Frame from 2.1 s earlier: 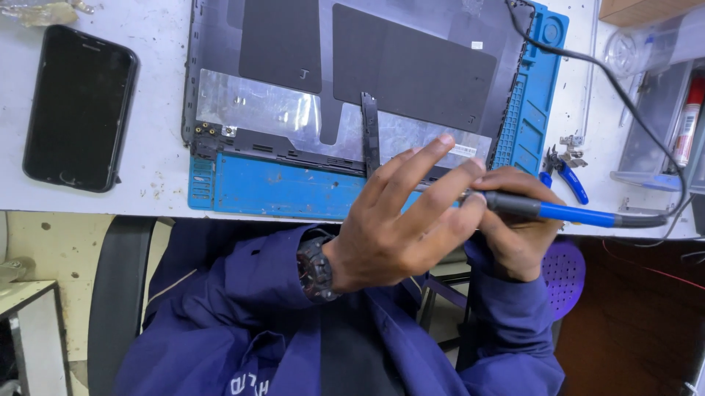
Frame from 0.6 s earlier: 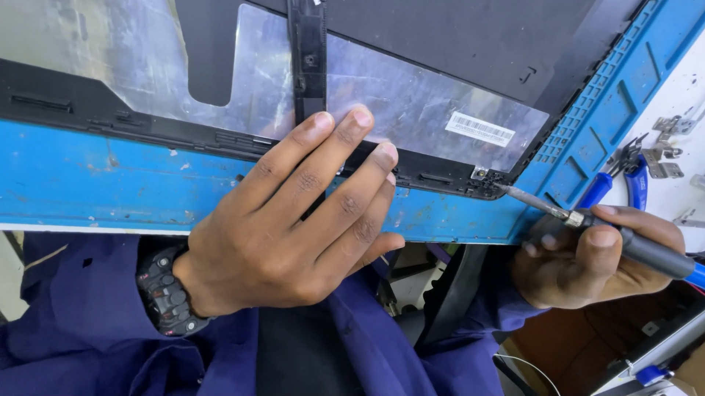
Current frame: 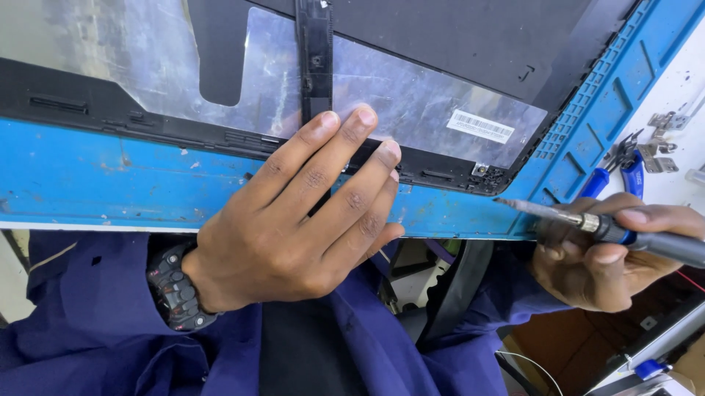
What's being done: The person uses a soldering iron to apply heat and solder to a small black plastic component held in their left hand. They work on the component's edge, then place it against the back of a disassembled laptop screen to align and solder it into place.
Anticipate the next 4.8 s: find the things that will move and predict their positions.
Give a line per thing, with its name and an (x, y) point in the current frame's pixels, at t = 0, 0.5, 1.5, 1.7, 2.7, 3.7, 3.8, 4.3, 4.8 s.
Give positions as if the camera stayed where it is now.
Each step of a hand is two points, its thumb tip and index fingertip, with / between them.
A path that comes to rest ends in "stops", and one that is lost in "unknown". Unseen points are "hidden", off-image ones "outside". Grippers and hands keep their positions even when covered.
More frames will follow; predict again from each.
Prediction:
blue and black soldering iron: (666, 245) (650, 236) (643, 244) (639, 241) (638, 245) stops
right hand: (608, 250)/(630, 225) (602, 226)/(618, 217) (598, 231)/(613, 218) (595, 226)/(618, 218) (593, 229)/(611, 218) stops

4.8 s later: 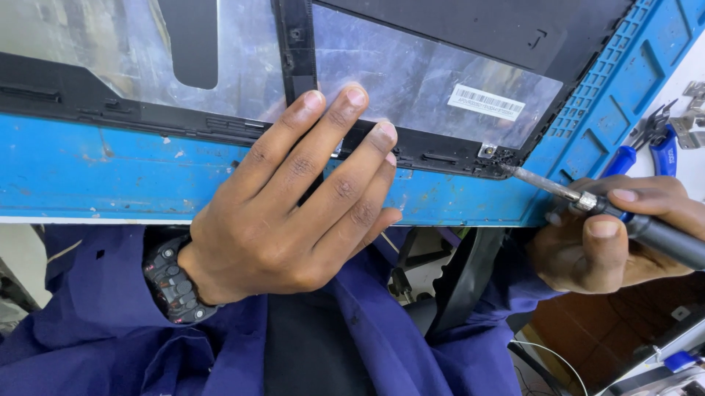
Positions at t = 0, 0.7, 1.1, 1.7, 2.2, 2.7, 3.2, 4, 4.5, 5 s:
blue and black soldering iron: (659, 234) (661, 237) (664, 238) (660, 232) (664, 233) (661, 234) (658, 234) (648, 233) (628, 212) (692, 235)
black L-shaped plastic bezel piece: (301, 81) (301, 81) (301, 81) (301, 81) (301, 81) (301, 81) (301, 81) (307, 120) (336, 196) (307, 363)
left hand: (401, 211)/(389, 152) (403, 209)/(393, 149) (403, 209)/(391, 150) (405, 209)/(392, 149) (401, 211)/(390, 149) (401, 211)/(392, 150) (404, 208)/(394, 148) (352, 166)/(377, 149) (363, 171)/(377, 165) (432, 350)/(423, 347)
right hand: (611, 216)/(636, 207) (610, 215)/(634, 212) (611, 214)/(636, 215) (609, 216)/(632, 209) (615, 216)/(639, 207) (611, 213)/(636, 210) (609, 214)/(626, 205) (607, 214)/(613, 205) (597, 204)/(603, 186) (639, 210)/(650, 194)

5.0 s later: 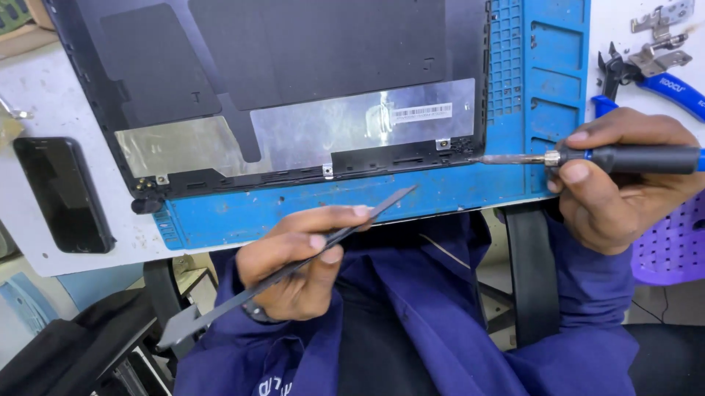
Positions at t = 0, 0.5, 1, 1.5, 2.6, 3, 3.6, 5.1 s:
blue and black soldering iron: (639, 160) (634, 165) (629, 162) (624, 167) (616, 169) (621, 171) (616, 173) (599, 182)
black L-shaped plastic bezel piece: (281, 274) (355, 213) (350, 198) (348, 201) (335, 194) stops
left hand: (331, 254)/(314, 246) (406, 197)/(395, 186) (396, 189)/(397, 165) (392, 194)/(397, 169) (378, 196)/(388, 174) stops
right hand: (570, 153)/(587, 137) (573, 163)/(587, 148) (574, 162)/(590, 144) (573, 172)/(586, 149) (574, 180)/(573, 158) (580, 180)/(579, 158) (571, 183)/(573, 164) (556, 189)/(551, 172)

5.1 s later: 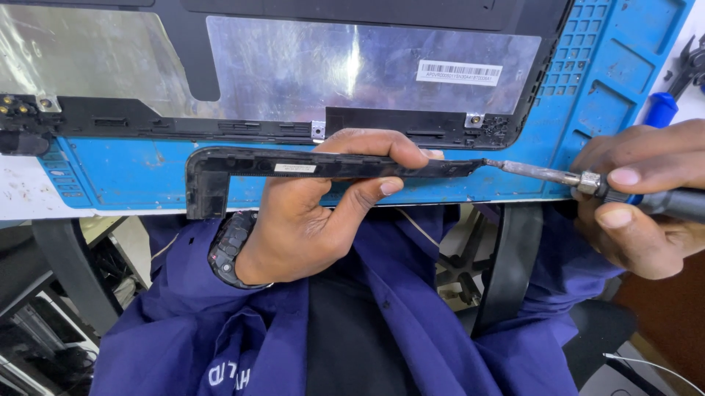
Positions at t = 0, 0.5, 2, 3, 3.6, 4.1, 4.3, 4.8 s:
blue and black soldering iron: (672, 202) (668, 204) (663, 207) (658, 207) (660, 209) (658, 211) stops
right hand: (606, 198)/(615, 179) (603, 203)/(610, 183) (601, 204)/(610, 186) (594, 208)/(607, 186) (602, 204)/(608, 187) (597, 211)/(610, 186) (595, 213)/(601, 192) (592, 212)/(603, 192)

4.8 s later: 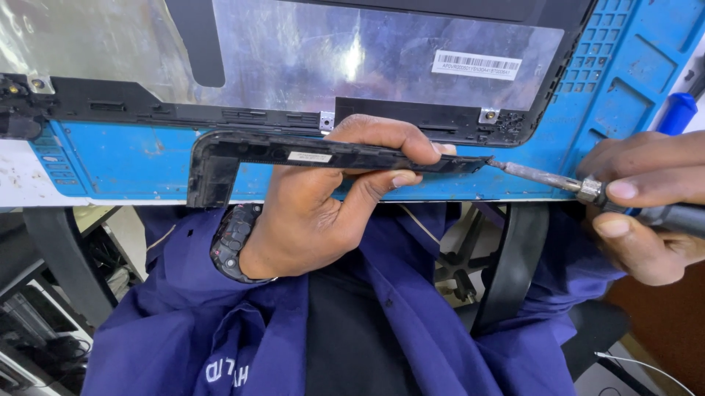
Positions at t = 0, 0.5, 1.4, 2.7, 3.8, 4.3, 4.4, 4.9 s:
blue and black soldering iron: (672, 216) (670, 217) (666, 221) (663, 224) (641, 222) stops
black L-shaped plastic bezel piece: (342, 155) (340, 150) (340, 147) (336, 139) (343, 135) stops
right hand: (607, 213)/(619, 192) (604, 214)/(616, 195) (603, 221)/(612, 198) (603, 225)/(610, 203) (575, 219)/(580, 195) (574, 219)/(577, 198) (574, 218)/(580, 197) (577, 225)/(578, 201)

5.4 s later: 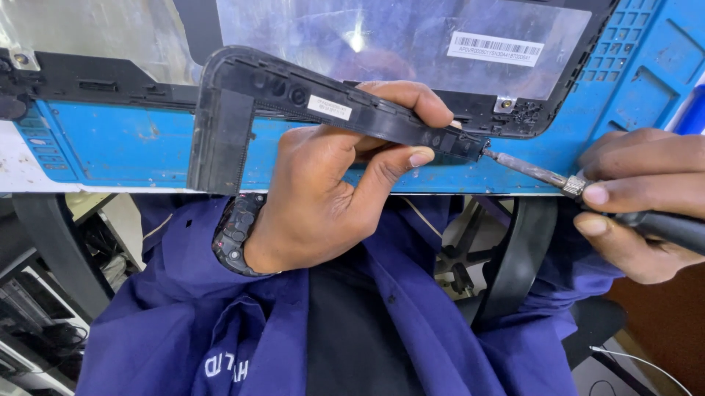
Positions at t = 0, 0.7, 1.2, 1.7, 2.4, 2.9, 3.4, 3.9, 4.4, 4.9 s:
blue and black soldering iron: (659, 224) (668, 230) (687, 236) (685, 236) (694, 237) (691, 238) (684, 237) (682, 236) outside outside
black L-shaped plastic bezel piece: (358, 113) (362, 115) (366, 116) (366, 119) (367, 122) (366, 122) (362, 122) (364, 123) (349, 134) (389, 149)
left hand: (422, 145)/(435, 129) (425, 147)/(438, 129) (428, 147)/(443, 126) (427, 146)/(440, 132) (426, 147)/(444, 129) (424, 145)/(442, 126) (420, 146)/(439, 125) (426, 150)/(443, 130) (418, 154)/(441, 136) (457, 159)/(486, 131)
right hand: (589, 217)/(594, 196) (587, 218)/(592, 201) (586, 213)/(603, 200) (582, 214)/(603, 203) (591, 218)/(604, 202) (586, 218)/(601, 202) (581, 219)/(600, 202) (582, 212)/(599, 201) (620, 219)/(636, 205) (681, 179)/(696, 163)

